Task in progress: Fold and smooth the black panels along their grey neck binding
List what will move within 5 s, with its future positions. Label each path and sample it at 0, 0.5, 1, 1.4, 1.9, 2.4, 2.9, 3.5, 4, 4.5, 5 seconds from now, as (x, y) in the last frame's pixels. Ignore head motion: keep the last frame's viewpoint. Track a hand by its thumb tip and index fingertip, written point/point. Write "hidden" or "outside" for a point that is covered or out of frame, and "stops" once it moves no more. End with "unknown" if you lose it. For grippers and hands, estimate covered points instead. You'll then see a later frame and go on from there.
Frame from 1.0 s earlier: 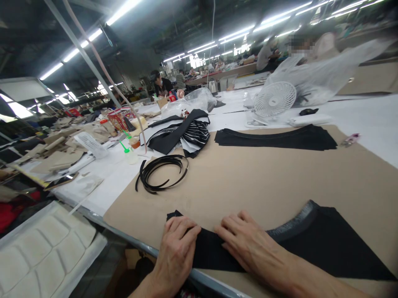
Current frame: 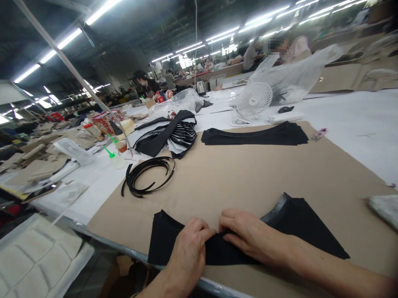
black fabric panel with grey neck edge: (233, 248) (235, 251) (231, 259) (234, 260) (241, 264) (250, 270) (257, 272) (249, 272) (235, 264) (235, 264) (241, 267)
left hand: (203, 236)/(222, 236) (204, 256)/(219, 237) (211, 246)/(223, 238) (215, 250)/(238, 245) (221, 271)/(236, 249) (236, 256)/(251, 241) (244, 257)/(265, 258) (256, 265)/(271, 251) (269, 267)/(287, 262) (265, 265)/(279, 249) (282, 262)/(297, 252)
right hand: (228, 237)/(225, 239) (235, 243)/(225, 244) (236, 250)/(232, 245) (243, 253)/(240, 246) (253, 256)/(244, 260) (259, 255)/(254, 251) (277, 255)/(275, 259) (285, 262)/(279, 265) (303, 262)/(300, 267) (307, 266)/(297, 267) (311, 269)/(303, 256)

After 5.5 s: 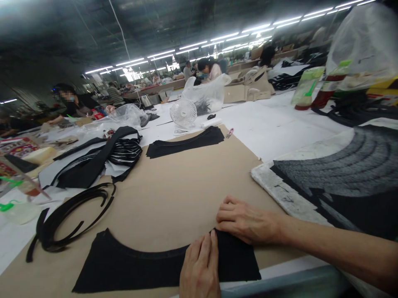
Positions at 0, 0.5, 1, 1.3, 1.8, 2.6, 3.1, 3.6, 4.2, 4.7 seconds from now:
black fabric panel with grey neck edge: (171, 269) (171, 269) (171, 267) (172, 265) (173, 263) (173, 265) (172, 262) (175, 259) (177, 257) (178, 256)
left hand: (204, 256)/(216, 233) (209, 240)/(223, 226) (209, 244)/(223, 225) (210, 245)/(223, 222) (208, 242)/(221, 220) (209, 245)/(220, 230) (211, 233)/(223, 218) (216, 234)/(228, 217) (227, 230)/(233, 212) (231, 231)/(232, 211)
right hand: (226, 230)/(222, 234) (229, 224)/(226, 225) (232, 222)/(228, 225) (234, 219)/(230, 222) (235, 218)/(228, 221) (237, 220)/(228, 222) (243, 217)/(233, 216) (243, 215)/(235, 212) (241, 214)/(238, 218) (243, 216)/(238, 218)

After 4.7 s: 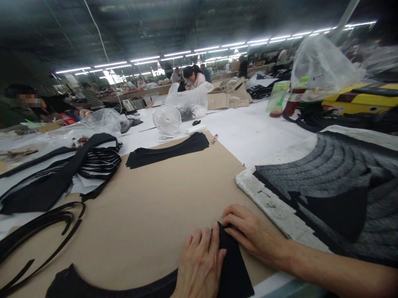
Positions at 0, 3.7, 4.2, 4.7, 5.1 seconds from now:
black fabric panel with grey neck edge: (159, 290) outside outside (144, 220) (164, 152)
left hand: (218, 246)/(219, 224) outside outside (91, 234)/(92, 238) (130, 151)/(129, 151)

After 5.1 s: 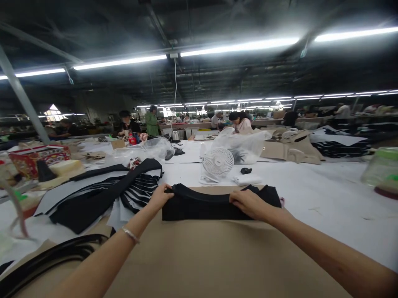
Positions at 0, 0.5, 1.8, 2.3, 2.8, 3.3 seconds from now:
left hand: (174, 189)/(172, 188) (193, 208)/(195, 203) unknown

